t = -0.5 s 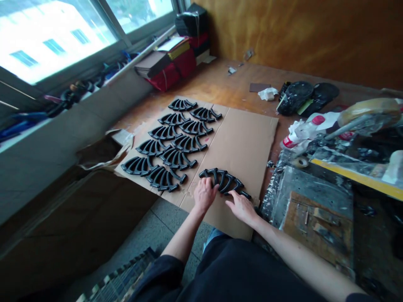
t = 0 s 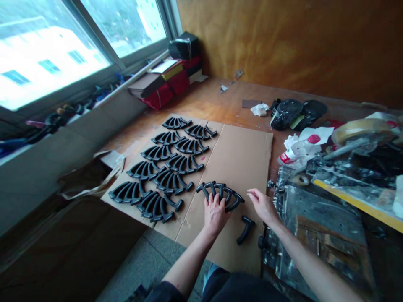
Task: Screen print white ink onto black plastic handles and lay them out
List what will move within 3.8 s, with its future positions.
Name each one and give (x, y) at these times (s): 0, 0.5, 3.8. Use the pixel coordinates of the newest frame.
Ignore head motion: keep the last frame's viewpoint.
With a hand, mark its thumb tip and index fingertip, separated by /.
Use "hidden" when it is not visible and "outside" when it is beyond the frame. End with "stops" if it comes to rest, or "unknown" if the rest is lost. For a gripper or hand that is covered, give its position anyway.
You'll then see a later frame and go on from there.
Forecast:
bunch of black plastic handles: (220, 193) (234, 132) (234, 135)
black plastic handle: (203, 190) (219, 130) hidden
left hand: (228, 211)/(226, 198) (238, 148)/(237, 142) (260, 213)/(253, 204)
right hand: (248, 195)/(245, 193) (246, 192)/(237, 181) outside/(402, 283)

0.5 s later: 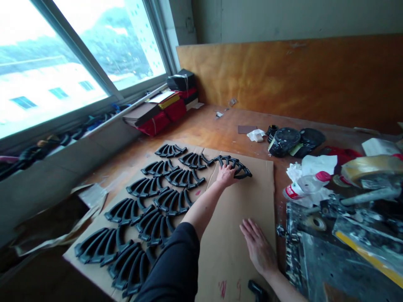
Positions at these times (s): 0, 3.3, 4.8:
aluminium screen printing frame: (372, 247) (372, 247) outside
left hand: (238, 181)/(236, 174) (275, 287)/(262, 266) outside
right hand: (251, 241)/(239, 225) outside outside

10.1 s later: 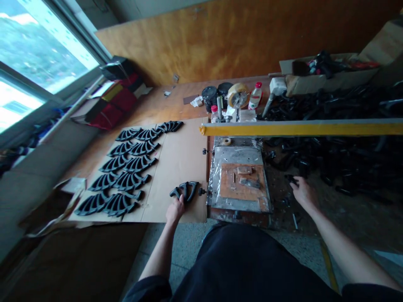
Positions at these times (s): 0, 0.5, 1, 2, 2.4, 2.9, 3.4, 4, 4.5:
aluminium screen printing frame: (296, 129) (297, 127) (253, 177) (253, 178) (295, 137) (289, 131) (289, 131) (282, 150) (251, 177)
small ink squeegee: (247, 116) (247, 116) (247, 116) (243, 156) (247, 118) (247, 118) (247, 118) (247, 118) (242, 157)
black plastic handle: (292, 179) (242, 178) hidden hidden (245, 178) (215, 185) (199, 190) (174, 197) (174, 197)
black plastic handle: hidden hidden hidden hidden hidden hidden (281, 168) (241, 177) hidden
right hand: (290, 182)/(290, 177) (245, 179)/(236, 176) (267, 150)/(269, 138) (243, 162)/(238, 151) unknown

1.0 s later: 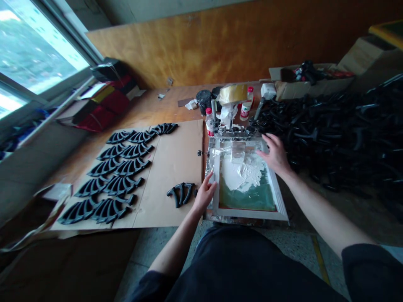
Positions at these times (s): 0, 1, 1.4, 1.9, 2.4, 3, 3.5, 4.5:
aluminium screen printing frame: (247, 178) (247, 178) (285, 138) (279, 133) (279, 133) (274, 151) (245, 178) (254, 174)
small ink squeegee: (238, 153) (237, 157) (240, 120) (240, 120) (240, 120) (240, 120) (236, 157) (242, 120)
black plastic handle: hidden hidden (239, 176) (211, 186) (195, 190) (169, 197) stops
black plastic handle: hidden hidden hidden hidden (274, 168) (236, 177) hidden hidden
left hand: (217, 182)/(213, 174) (217, 181)/(214, 172) (197, 137)/(213, 137) (210, 184)/(215, 190) unknown
right hand: (260, 150)/(261, 139) (237, 162)/(233, 152) unknown

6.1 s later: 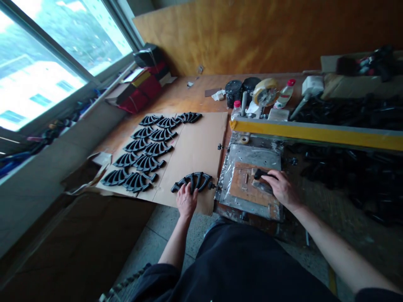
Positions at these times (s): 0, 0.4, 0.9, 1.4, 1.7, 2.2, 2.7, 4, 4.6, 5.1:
aluminium screen printing frame: (312, 134) (312, 134) (312, 134) (312, 134) (312, 134) (312, 134) (312, 134) (263, 181) (292, 174) (353, 134)
small ink squeegee: (278, 116) (278, 116) (278, 116) (278, 116) (278, 116) (278, 116) (278, 116) (264, 180) (277, 120) (277, 120)
bunch of black plastic handles: (192, 181) (192, 182) (186, 173) (190, 138) (187, 127) stops
black plastic handle: (176, 187) (176, 187) (172, 174) (179, 137) hidden hidden hidden hidden hidden hidden
black plastic handle: (264, 175) (255, 178) (261, 181) (261, 181) (261, 181) (261, 181) (259, 177) hidden hidden (252, 182)
left hand: (195, 189)/(188, 183) (204, 189)/(196, 183) (197, 183)/(192, 175) (196, 149)/(195, 142) (193, 133)/(190, 130) (194, 145)/(191, 139) (202, 147)/(204, 146) (235, 178)/(233, 172) (229, 148)/(239, 152) (252, 178)/(258, 189)
right hand: (270, 181)/(263, 176) (258, 182)/(251, 180) (200, 182)/(198, 183) (200, 177)/(200, 167) (202, 181)/(200, 167) (198, 179)/(199, 168) (243, 199)/(240, 182) (265, 185)/(259, 186) (314, 136)/(307, 135) (254, 186)/(255, 187)

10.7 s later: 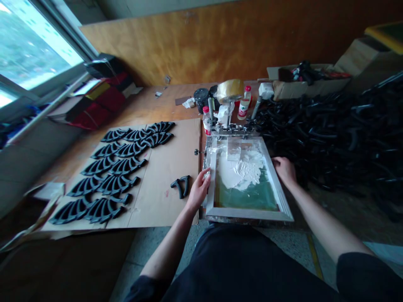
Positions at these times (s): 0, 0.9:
small ink squeegee: (233, 151) (230, 180)
right hand: (266, 156)/(264, 153) (238, 183)/(233, 183)

